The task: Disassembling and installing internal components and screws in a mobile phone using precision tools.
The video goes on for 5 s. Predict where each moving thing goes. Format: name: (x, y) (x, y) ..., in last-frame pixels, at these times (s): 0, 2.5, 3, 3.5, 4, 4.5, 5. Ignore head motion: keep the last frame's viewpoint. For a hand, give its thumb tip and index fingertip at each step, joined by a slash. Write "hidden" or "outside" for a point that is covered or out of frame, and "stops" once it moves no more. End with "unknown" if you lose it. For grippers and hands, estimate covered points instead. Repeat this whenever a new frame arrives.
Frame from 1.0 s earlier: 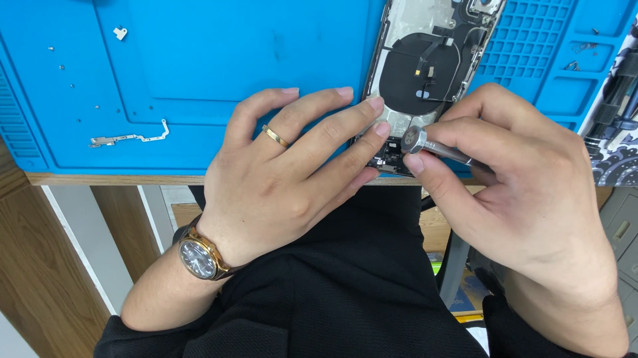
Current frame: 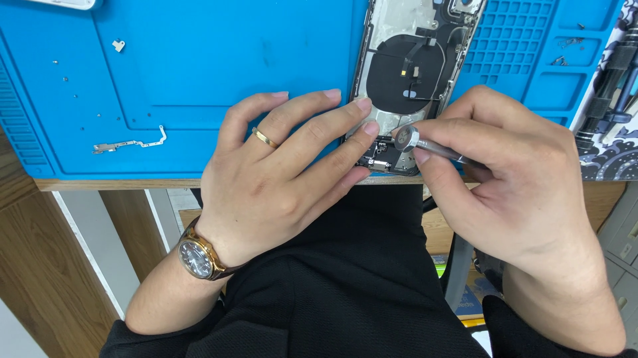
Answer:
left hand: (370, 161)/(376, 123) (360, 177)/(374, 150) (349, 153)/(360, 136) (346, 147)/(359, 130) (335, 130)/(343, 123) (335, 129)/(343, 123) (340, 132)/(343, 125)

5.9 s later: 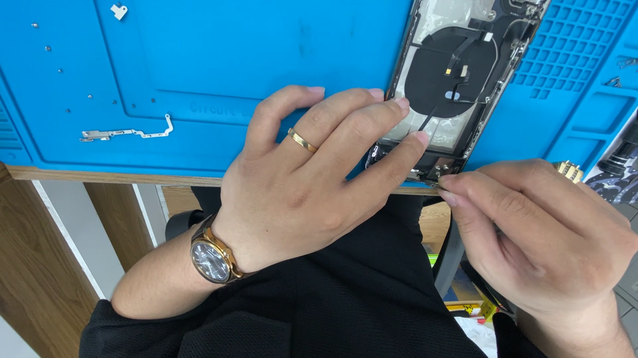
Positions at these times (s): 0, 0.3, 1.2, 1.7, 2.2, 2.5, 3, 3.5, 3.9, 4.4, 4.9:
thin metal razor blade: (433, 184) (431, 182) (432, 182) (431, 182) (429, 182) (424, 185) (421, 181) (413, 172) (422, 171) (428, 174) (421, 174)
left hand: (410, 141)/(417, 139) (406, 142)/(417, 138) (403, 138)/(417, 138) (403, 139)/(416, 138) (409, 142)/(414, 138) (406, 143)/(410, 141) (405, 142)/(408, 137) (399, 141)/(404, 128) (398, 142)/(406, 128) (397, 136)/(405, 128) (400, 142)/(408, 131)
right hand: (447, 183)/(449, 179) (447, 184)/(449, 176) (443, 185)/(448, 178) (443, 183)/(448, 179) (443, 186)/(447, 176) (442, 193)/(445, 178) (442, 196)/(439, 176) (432, 225)/(428, 184) (441, 259)/(436, 185) (461, 222)/(440, 178) (445, 207)/(436, 179)

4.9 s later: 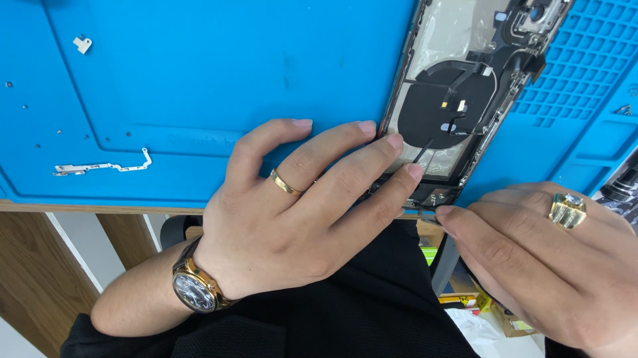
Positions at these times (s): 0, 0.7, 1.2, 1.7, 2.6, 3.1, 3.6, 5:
thin metal razor blade: (429, 217) (434, 219) (510, 202) (528, 166) stops
black phone loudspeaker module: (435, 194) (435, 194) (435, 194) (435, 194) (440, 199) (466, 195) (560, 214) (594, 217)
left hand: (405, 180)/(415, 169) (406, 183)/(416, 168) (407, 187)/(417, 172) (430, 203)/(437, 175) (425, 205)/(437, 182) (427, 204)/(433, 180) (442, 205)/(452, 180) (457, 203)/(486, 176)
right hand: (454, 249)/(444, 216) (447, 293)/(450, 220) (520, 231)/(522, 194) (461, 236)/(467, 199) (472, 211)/(466, 199) (491, 195)/(496, 179) (612, 208)/(564, 195) outside

